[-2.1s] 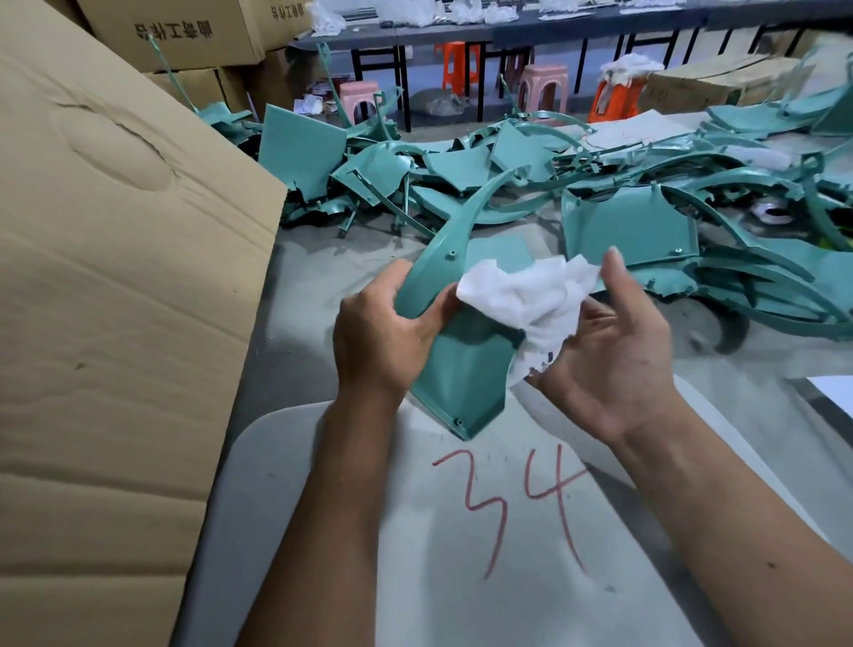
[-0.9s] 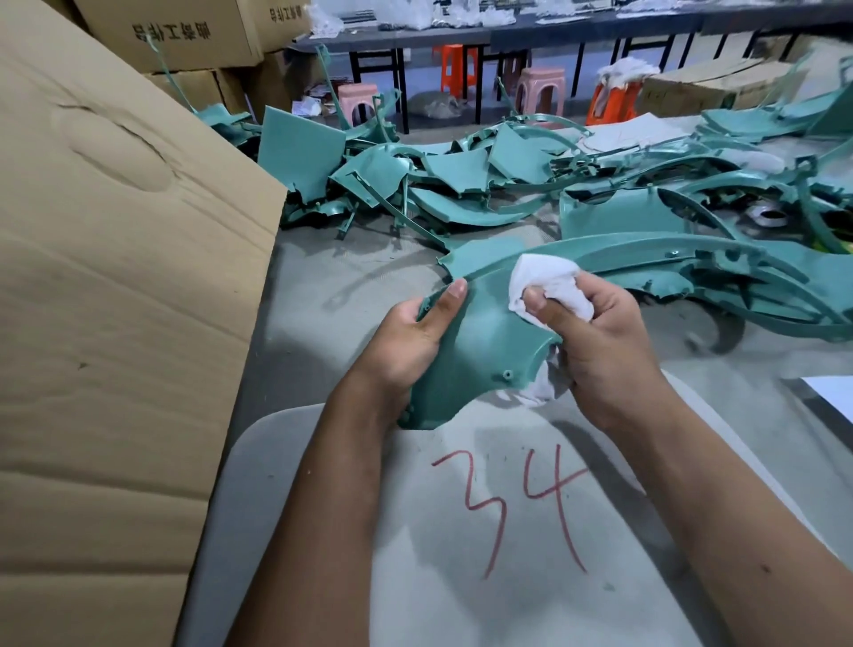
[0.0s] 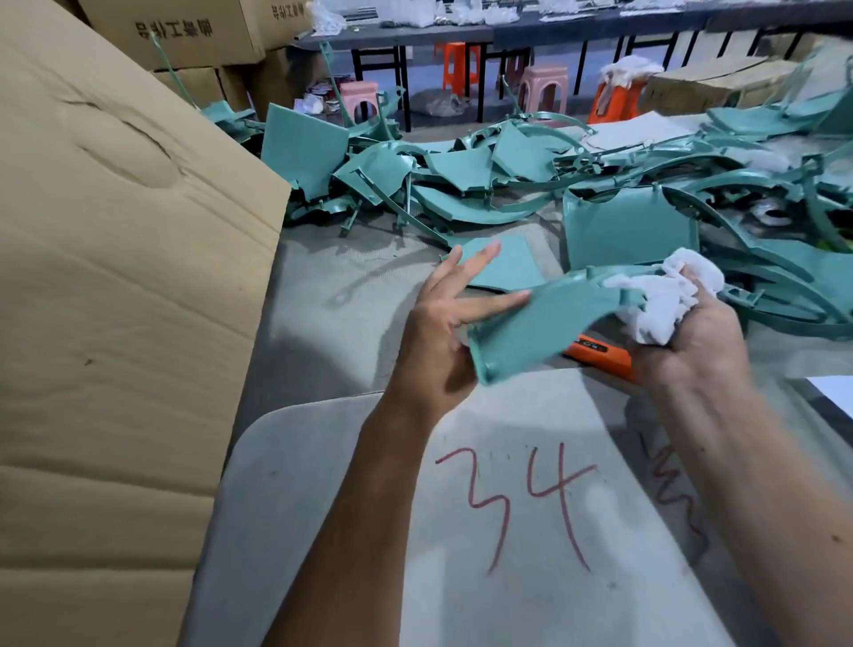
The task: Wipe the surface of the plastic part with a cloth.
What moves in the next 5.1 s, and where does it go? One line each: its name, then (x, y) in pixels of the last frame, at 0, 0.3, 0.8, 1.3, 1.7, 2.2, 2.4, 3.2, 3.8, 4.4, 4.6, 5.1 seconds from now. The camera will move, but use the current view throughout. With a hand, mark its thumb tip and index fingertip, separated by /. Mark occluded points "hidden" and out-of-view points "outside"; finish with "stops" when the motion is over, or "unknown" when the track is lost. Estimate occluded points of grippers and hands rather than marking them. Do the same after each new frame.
teal plastic part with long curved arm: (546, 320) (482, 254) (445, 252) (482, 281) (436, 292) (482, 262) (472, 243) (464, 231) (504, 301) (477, 274) (480, 286) (472, 378)
white cloth: (664, 296) (653, 287) (510, 320) (601, 279) (662, 256) (565, 284) (544, 286) (512, 298) (614, 253) (535, 306) (542, 301) (469, 319)
left hand: (509, 332)/(514, 281) (462, 285)/(459, 280) (496, 296)/(485, 290) (492, 321)/(486, 305) (426, 321)/(425, 309) (520, 297)/(512, 279) (481, 281)/(477, 278) (433, 275)/(447, 271) (469, 297)/(455, 287) (453, 275)/(456, 269) (458, 281)/(464, 277) (454, 247)/(459, 312)
right hand: (664, 267)/(692, 294) (672, 248)/(662, 268) (497, 306)/(488, 322) (595, 266)/(589, 257) (708, 229)/(660, 248) (537, 275)/(525, 309) (515, 287)/(514, 316) (479, 310)/(473, 324) (574, 263)/(593, 230) (510, 301)/(549, 265) (525, 285)/(550, 268) (464, 332)/(460, 328)

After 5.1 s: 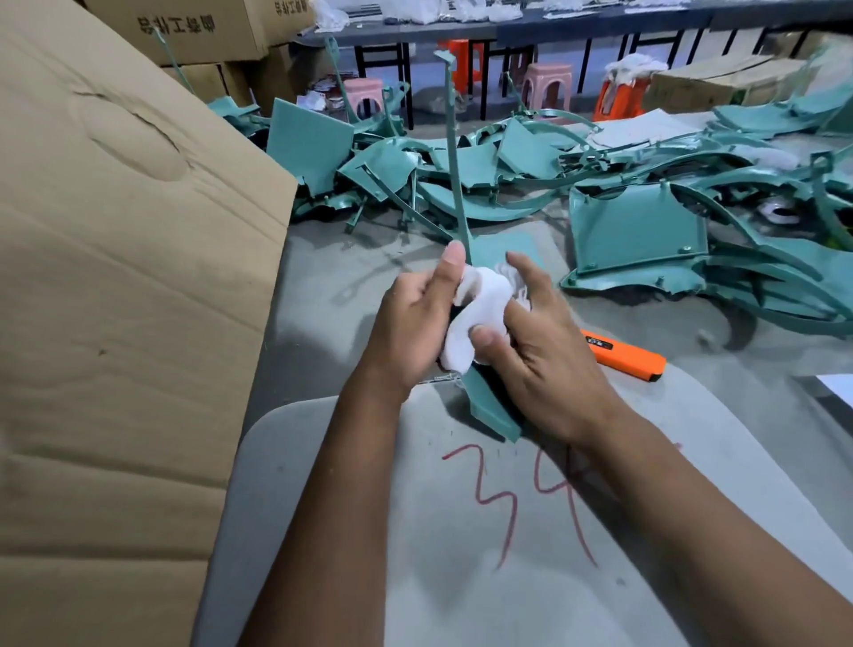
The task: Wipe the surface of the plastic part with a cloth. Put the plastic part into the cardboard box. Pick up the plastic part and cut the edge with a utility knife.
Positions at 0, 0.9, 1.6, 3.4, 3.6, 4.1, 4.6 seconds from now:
teal plastic part with long curved arm: (480, 374) (483, 276) (394, 267) hidden hidden hidden hidden
white cloth: (480, 313) (535, 280) (560, 400) (588, 490) stops
teal plastic part with long curved arm: (507, 249) (507, 249) (507, 249) (507, 249) (507, 249) (513, 258) (482, 224)
orange utility knife: (610, 351) (610, 351) (610, 351) hidden hidden (545, 331) (599, 290)
left hand: (464, 242)/(466, 308) (461, 280)/(464, 286) (333, 269)/(362, 283) outside (274, 105)/(293, 100) (452, 288)/(473, 251) (462, 169)/(463, 205)
right hand: (473, 327)/(467, 324) (518, 297)/(507, 275) (597, 261)/(497, 381) outside (297, 243)/(318, 253) (546, 338)/(561, 322) (609, 288)/(626, 296)

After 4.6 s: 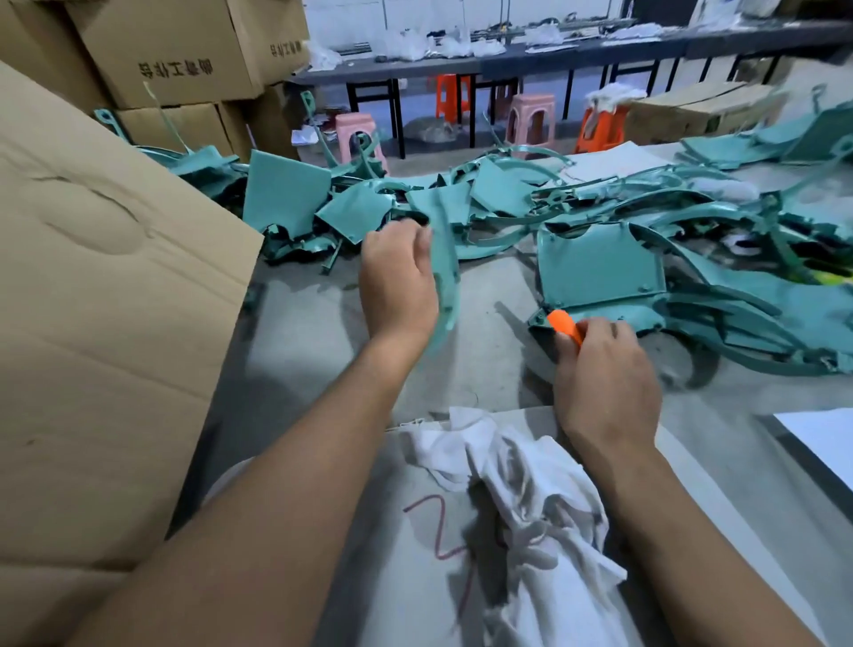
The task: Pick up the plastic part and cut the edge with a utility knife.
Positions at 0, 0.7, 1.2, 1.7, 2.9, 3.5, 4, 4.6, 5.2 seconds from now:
teal plastic part with long curved arm: (440, 273) (440, 366) (448, 318) (400, 302) (407, 302) (407, 310) (417, 302) (416, 298) (404, 290)
orange utility knife: (565, 328) (546, 330) (559, 324) (465, 362) (462, 367) (509, 328) (542, 313) (541, 314) (558, 309)
left hand: (420, 222)/(423, 254) (412, 288)/(408, 315) (429, 346)/(428, 338) (393, 322)/(384, 319) (396, 324)/(387, 319) (397, 328)/(389, 321) (398, 319)/(392, 309) (396, 316)/(394, 309) (380, 314)/(374, 299)
right hand: (569, 330)/(588, 336) (500, 346)/(520, 347) (522, 314)/(530, 316) (461, 372)/(484, 398) (454, 376)/(485, 398) (503, 331)/(522, 360) (536, 319)/(551, 351) (542, 320)/(558, 351) (558, 317)/(572, 353)

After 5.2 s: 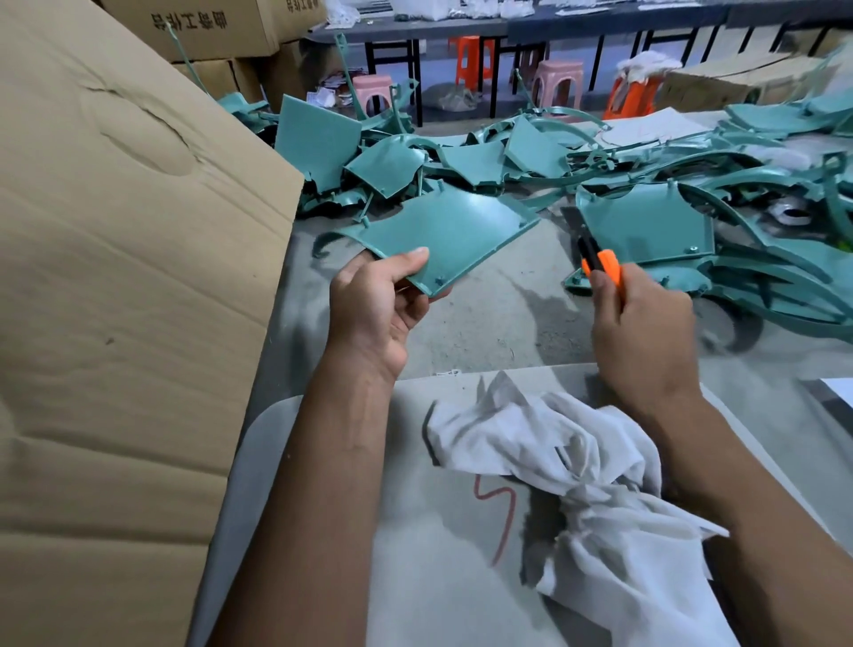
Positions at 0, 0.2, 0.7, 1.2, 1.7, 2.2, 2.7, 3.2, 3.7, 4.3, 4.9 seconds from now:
teal plastic part with long curved arm: (453, 233) (450, 246) (456, 246) (462, 232) (475, 219) (471, 219) (465, 263) (502, 248) (466, 229) (423, 233) (427, 246)
orange utility knife: (601, 267) (520, 302) (526, 292) (555, 267) (601, 255) (599, 254) (586, 281) (596, 277) (564, 276) (570, 273) (506, 311)
left hand: (424, 260)/(420, 244) (436, 270)/(426, 253) (434, 270)/(428, 257) (439, 250)/(440, 245) (436, 239)/(441, 236) (434, 243)/(442, 237) (417, 253)/(431, 243) (480, 294)/(484, 288) (457, 265)/(459, 260) (410, 259)/(411, 254) (419, 271)/(417, 269)
right hand: (605, 271)/(616, 309) (521, 305)/(542, 332) (523, 295)/(544, 316) (555, 274)/(563, 302) (609, 261)/(605, 289) (599, 260)/(597, 288) (553, 280)/(551, 288) (546, 290)/(565, 292) (546, 278)/(546, 310) (562, 273)/(580, 312) (496, 315)/(530, 333)

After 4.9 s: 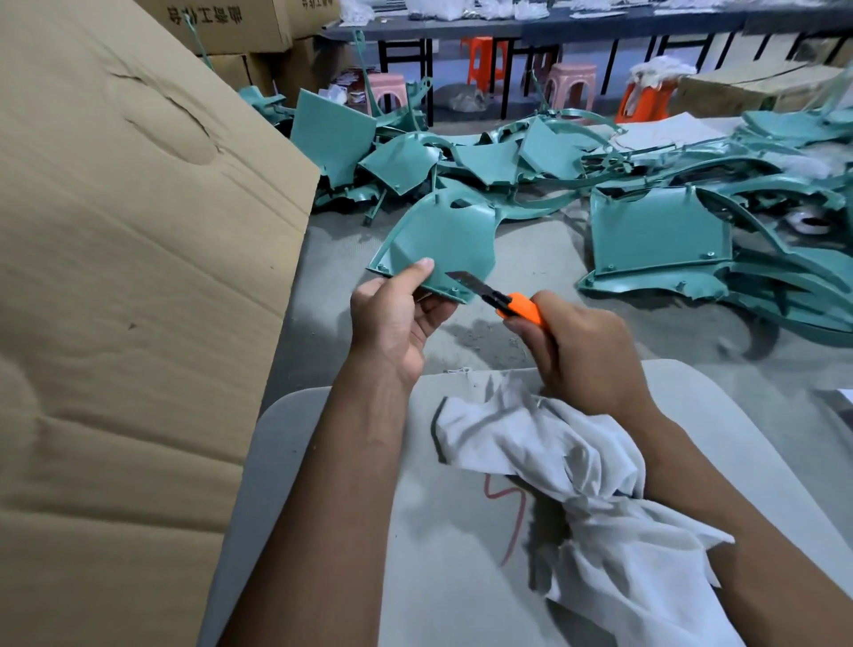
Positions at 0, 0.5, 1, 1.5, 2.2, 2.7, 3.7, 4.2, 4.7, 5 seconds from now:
teal plastic part with long curved arm: (443, 243) (443, 244) (451, 248) (451, 261) (427, 239) (425, 240) (469, 282) (480, 277) (476, 276) (487, 276)
orange utility knife: (521, 310) (553, 287) (526, 305) (541, 291) (527, 302) (556, 290) (558, 282) (600, 267) (553, 283) (574, 273)
left hand: (434, 268)/(431, 265) (429, 268)/(430, 264) (429, 272)/(438, 264) (433, 285)/(441, 273) (409, 267)/(415, 243) (405, 268)/(412, 247) (456, 311)/(467, 304) (470, 329)/(486, 311) (473, 321)/(477, 307) (476, 323)/(482, 307)
right hand: (511, 314)/(544, 333) (539, 285)/(570, 318) (520, 304)/(548, 328) (534, 291)/(565, 321) (516, 305)/(554, 334) (544, 292)/(573, 327) (560, 282)/(564, 315) (601, 264)/(580, 296) (540, 287)/(562, 319) (577, 271)/(582, 310)

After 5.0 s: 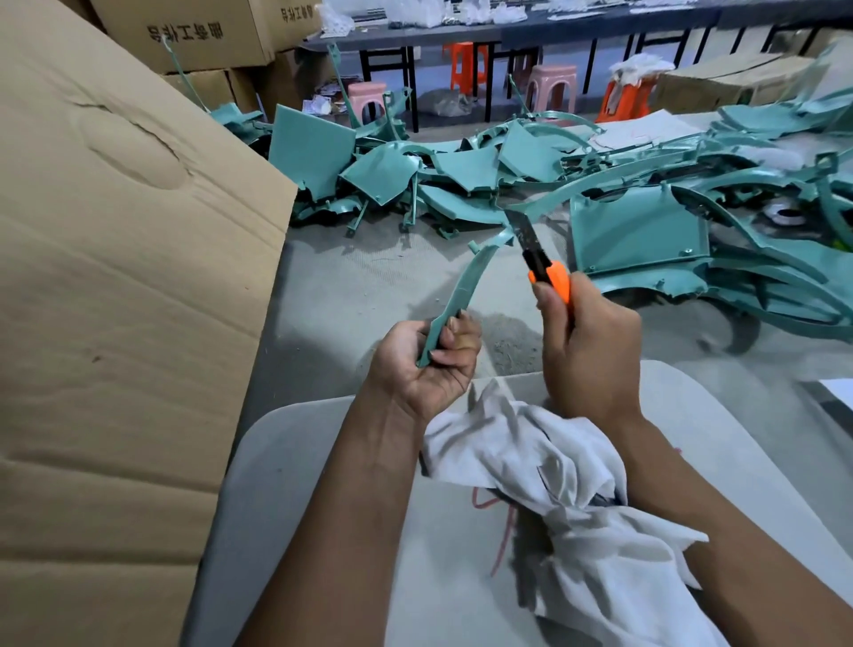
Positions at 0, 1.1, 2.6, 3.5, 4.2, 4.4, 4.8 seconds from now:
teal plastic part with long curved arm: (467, 284) (474, 287) (484, 284) (494, 331) (490, 297) (491, 288) (478, 272)
orange utility knife: (550, 279) (562, 273) (544, 304) (534, 299) (542, 286) (539, 289) (534, 295)
left hand: (458, 332)/(463, 316) (461, 339)/(471, 321) (461, 304)/(477, 322) (490, 324)/(495, 282) (478, 308)/(486, 272) (477, 302)/(479, 258) (462, 295)/(469, 239)
right hand: (553, 277)/(561, 314) (560, 271)/(576, 305) (548, 276)/(525, 326) (521, 294)/(553, 335) (537, 283)/(550, 326) (536, 285)/(549, 327) (534, 289)/(543, 331)

